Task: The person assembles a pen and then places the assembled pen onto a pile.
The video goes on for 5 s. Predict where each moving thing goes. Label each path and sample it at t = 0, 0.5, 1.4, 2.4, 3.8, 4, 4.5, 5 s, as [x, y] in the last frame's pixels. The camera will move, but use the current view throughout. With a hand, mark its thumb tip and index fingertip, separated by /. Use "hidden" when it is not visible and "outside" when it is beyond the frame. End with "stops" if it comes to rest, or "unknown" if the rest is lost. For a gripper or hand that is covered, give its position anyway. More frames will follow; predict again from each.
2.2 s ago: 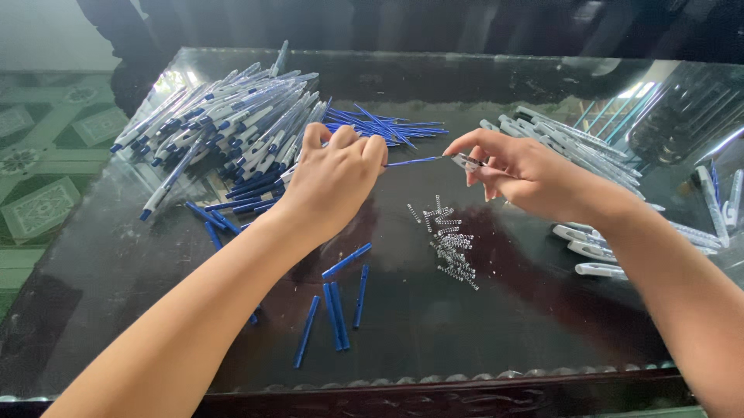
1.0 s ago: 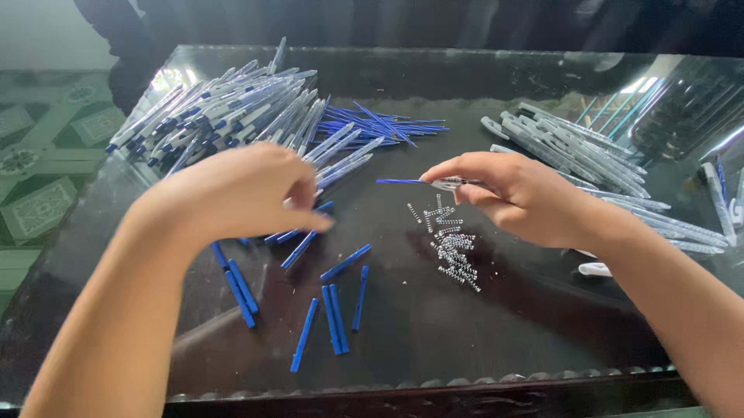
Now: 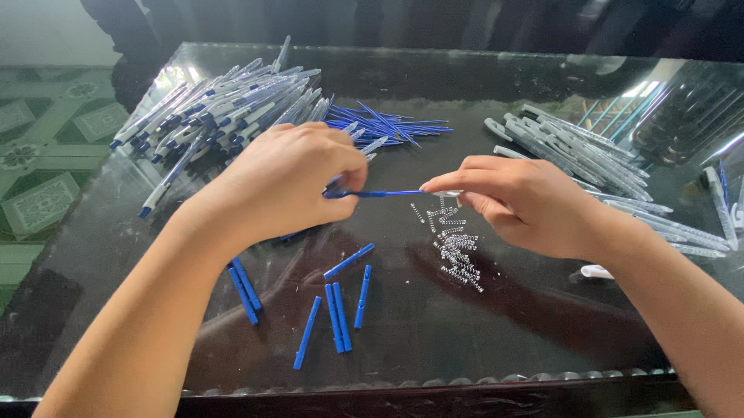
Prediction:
clear pen barrel with white clip: [465, 194] [478, 162] [464, 178] [274, 138] hidden hidden hidden hidden
blue pen plunger tube: [355, 194] [410, 163] [412, 178] hidden hidden hidden hidden hidden
clear pen barrel with white clip: hidden hidden hidden [525, 161] [461, 197] [463, 183] [468, 180] [500, 140]
small metal spring: hidden hidden hidden hidden [422, 193] [420, 179] [429, 173] hidden
bunch of blue ink refills: [386, 127] [386, 127] [386, 127] [386, 127] [386, 127] [386, 127] [386, 127] [411, 143]
left hand: [345, 203]/[342, 198] [393, 170]/[404, 162] [409, 181]/[384, 185] [252, 144]/[226, 114] [420, 196]/[411, 192] [413, 171]/[412, 171] [420, 171]/[425, 167] [384, 166]/[395, 142]
right hand: [475, 199]/[425, 191] [480, 162]/[458, 155] [450, 188]/[455, 162] [524, 162]/[512, 154] [449, 206]/[443, 201] [447, 194]/[437, 188] [448, 186]/[433, 175] [490, 136]/[474, 120]

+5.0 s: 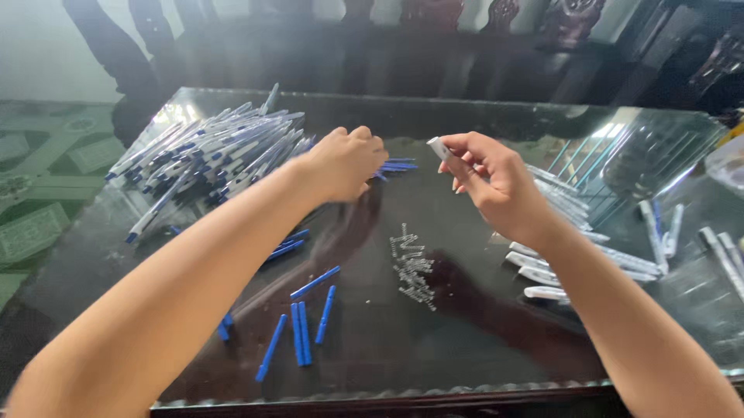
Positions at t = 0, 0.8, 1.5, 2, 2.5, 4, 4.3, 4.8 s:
clear pen barrel with white clip: [458, 164] [469, 160] [480, 152] [486, 175] [456, 187] [451, 175] [442, 186] [444, 194]
bunch of blue ink refills: [386, 167] [390, 158] [429, 191] [403, 187] stops
thin blue ink refill: hidden hidden hidden hidden [412, 179] [388, 158] [380, 176] [381, 183]
blue pen plunger tube: [315, 282] [315, 282] [315, 282] [315, 282] [315, 282] [310, 263] [319, 191] [322, 186]
left hand: [362, 188]/[372, 166] [358, 156]/[373, 148] [416, 190]/[417, 179] [416, 161]/[410, 161] [390, 180]/[391, 183] [301, 260]/[298, 266] [311, 201]/[316, 198] [318, 196]/[322, 196]
right hand: [448, 160]/[435, 146] [456, 154]/[440, 139] [464, 149]/[452, 133] [472, 160]/[458, 142] [445, 199]/[429, 183] [469, 181]/[416, 165] [457, 191]/[406, 179] [448, 196]/[404, 183]

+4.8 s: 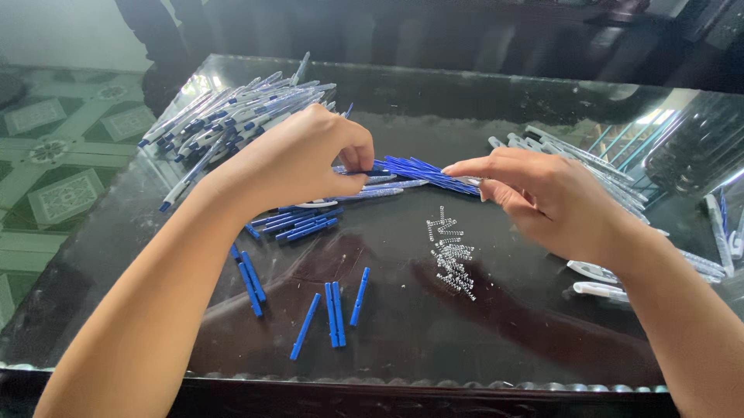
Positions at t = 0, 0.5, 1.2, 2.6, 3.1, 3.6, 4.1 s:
clear pen barrel with white clip: [491, 186] [492, 177] [494, 169] [372, 104] [372, 136] stops
thin blue ink refill: [424, 171] [428, 163] [431, 152] hidden hidden hidden hidden
blue pen plunger tube: [363, 170] [382, 122] [383, 124] hidden hidden hidden hidden
clear pen barrel with white clip: hidden hidden hidden hidden [533, 166] [506, 160] [487, 197]
small metal spring: hidden hidden hidden hidden hidden [435, 236] [438, 208]
left hand: [358, 180]/[361, 180] [389, 130]/[395, 73] [387, 122]/[391, 103] [331, 111]/[301, 125] [314, 137]/[311, 118] [426, 232]/[421, 234] [428, 211]/[425, 209]
right hand: [495, 188]/[449, 172] [509, 182]/[456, 168] [507, 174]/[460, 156] [516, 167]/[516, 135] [532, 174]/[530, 159] [530, 170]/[511, 169] [486, 205]/[479, 215]

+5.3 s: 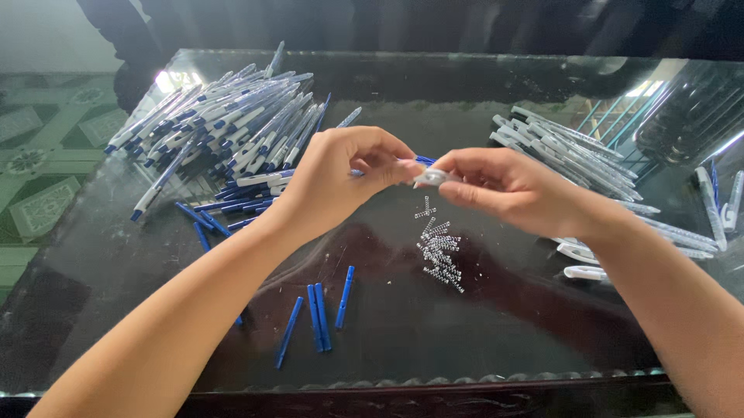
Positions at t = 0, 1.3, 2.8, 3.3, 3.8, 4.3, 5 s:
clear pen barrel with white clip: [456, 180] [476, 144] [478, 172] [475, 188] [475, 186] [466, 186] [457, 199]
thin blue ink refill: hidden [411, 140] [416, 159] [421, 191] [421, 189] hidden hidden
blue pen plunger tube: [345, 296] [345, 296] [347, 294] [377, 211] [392, 190] [417, 184] [413, 201]
left hand: [421, 169]/[416, 168] [367, 137]/[379, 146] [362, 321]/[302, 283] [376, 216]/[377, 212] [374, 197]/[374, 200] [394, 186]/[404, 191] [405, 201]/[384, 210]
right hand: [442, 189]/[423, 198] [474, 145]/[449, 136] [465, 180]/[426, 163] [495, 190]/[427, 190] [483, 187]/[430, 189] [468, 193]/[424, 175] [444, 215]/[417, 171]

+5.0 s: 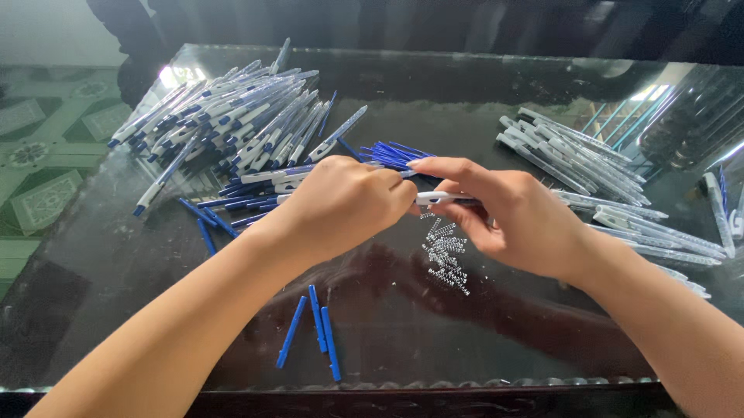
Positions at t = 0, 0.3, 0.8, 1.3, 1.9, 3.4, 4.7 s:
clear pen barrel with white clip: [458, 199] [463, 201] [461, 203] [478, 168] [470, 180] [329, 66] [326, 139]
blue pen plunger tube: [414, 200] [416, 201] [416, 176] [417, 151] [409, 174] hidden hidden
left hand: [406, 199]/[386, 208] [427, 216]/[389, 207] [435, 185]/[406, 237] [411, 154]/[404, 189] [411, 175]/[413, 171] [266, 78]/[257, 106] [420, 216]/[416, 215]
right hand: [445, 214]/[419, 170] [455, 214]/[422, 173] [448, 215]/[423, 180] [472, 186]/[448, 162] [471, 197]/[436, 170] [521, 141]/[521, 106] [481, 196]/[472, 195]

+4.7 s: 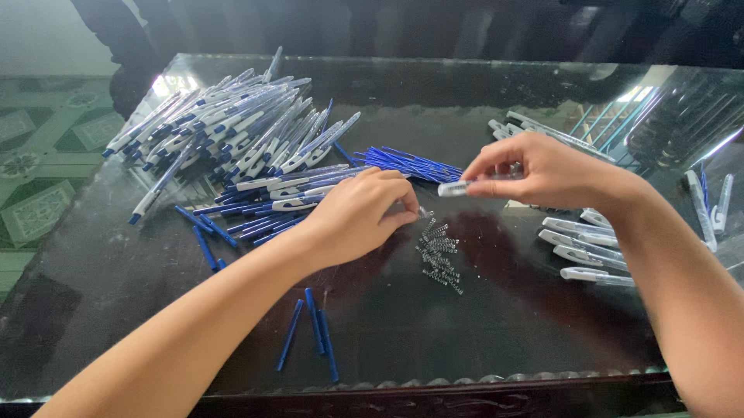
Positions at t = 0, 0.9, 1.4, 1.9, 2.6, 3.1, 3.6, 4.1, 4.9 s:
clear pen barrel with white clip: [479, 185] [467, 212] [464, 195] [461, 180] [447, 149] [465, 145] [469, 141] [461, 158] [465, 162]
small metal spring: [423, 212] [365, 303] [417, 197] [425, 179] hidden hidden hidden hidden hidden
thin blue ink refill: hidden hidden hidden hidden [398, 143] [405, 122] [401, 124] [406, 142] hidden
left hand: [413, 215]/[409, 215] [358, 306]/[351, 304] [407, 203]/[418, 204] [421, 186]/[412, 189] [378, 124]/[369, 141] [351, 110]/[360, 118] [346, 112]/[357, 121] [373, 145]/[389, 119] [305, 152]/[334, 150]
right hand: [471, 194]/[463, 193] [458, 221]/[452, 228] [457, 202]/[439, 199] [439, 192]/[422, 181] [442, 162]/[453, 166] [462, 144]/[450, 152] [467, 139]/[454, 147] [471, 170]/[424, 147] [462, 164]/[428, 154]

